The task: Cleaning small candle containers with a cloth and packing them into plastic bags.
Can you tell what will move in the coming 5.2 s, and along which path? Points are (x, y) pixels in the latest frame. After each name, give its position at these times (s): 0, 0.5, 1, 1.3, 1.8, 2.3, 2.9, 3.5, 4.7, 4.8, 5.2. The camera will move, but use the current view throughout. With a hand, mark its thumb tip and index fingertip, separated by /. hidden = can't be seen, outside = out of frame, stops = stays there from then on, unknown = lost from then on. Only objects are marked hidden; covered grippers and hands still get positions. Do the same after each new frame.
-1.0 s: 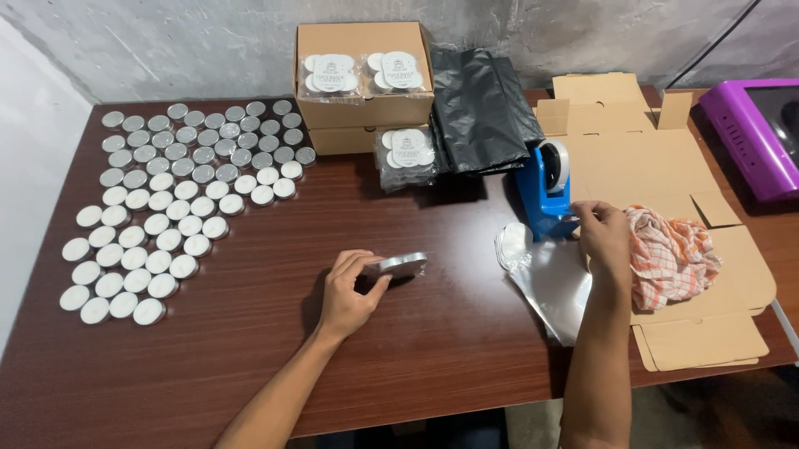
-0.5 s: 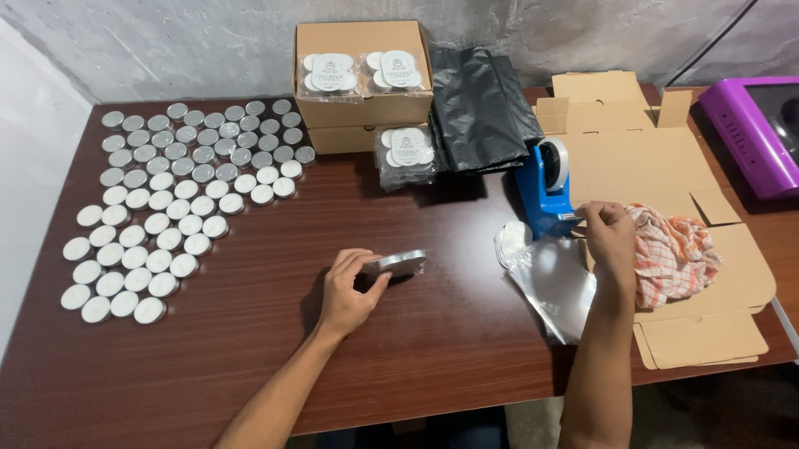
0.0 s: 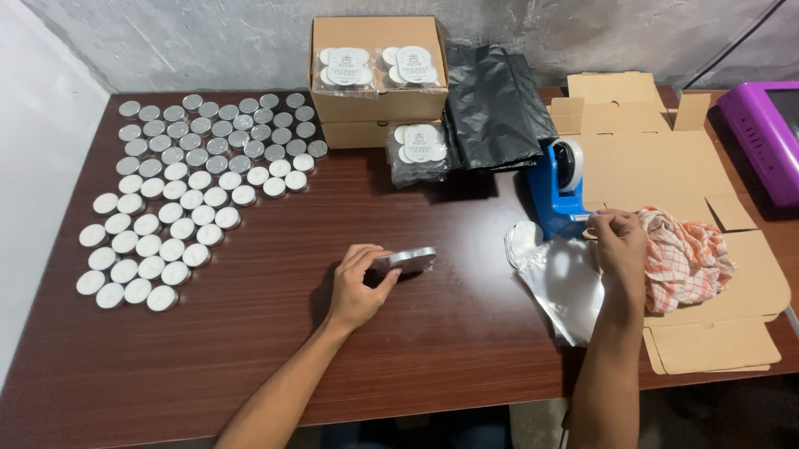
clear plastic bag of tealight candles: (407, 261) (406, 261) (407, 261) (419, 275) (430, 282) (430, 285) (425, 289) (425, 271) (389, 245) (381, 237) (358, 200)
small strip of clear tape: (582, 218) (581, 220) (583, 227) (572, 220) (435, 268) (433, 275) hidden hidden hidden hidden hidden
left hand: (395, 270)/(394, 258) (395, 270)/(392, 257) (395, 271)/(394, 258) (409, 284)/(409, 274) (417, 291)/(423, 285) (421, 295)/(425, 291) (421, 297)/(424, 291) (414, 280)/(413, 266) (310, 226)/(315, 231) stops
right hand: (595, 216)/(590, 223) (587, 225)/(583, 234) (584, 224)/(579, 230) (578, 223)/(571, 230) (452, 257)/(428, 269) (450, 263)/(426, 273) (469, 298)/(430, 269) (441, 275)/(433, 261) (397, 275)/(395, 259) (392, 268)/(387, 252) (369, 232)/(360, 210)

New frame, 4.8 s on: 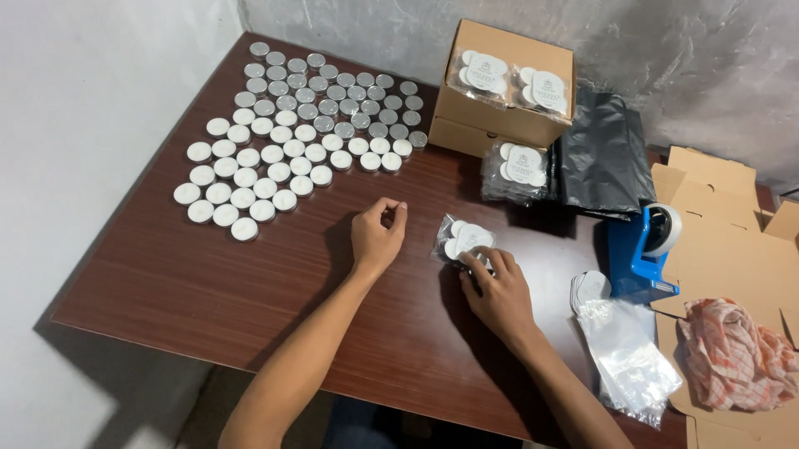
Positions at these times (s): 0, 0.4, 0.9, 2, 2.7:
clear plastic bag of tealight candles: (464, 241) (453, 198) (454, 177) (467, 172) (467, 172)
right hand: (463, 272)/(465, 256) (450, 232)/(450, 208) (445, 220)/(452, 186) (499, 300)/(503, 275) (724, 353)/(750, 339)

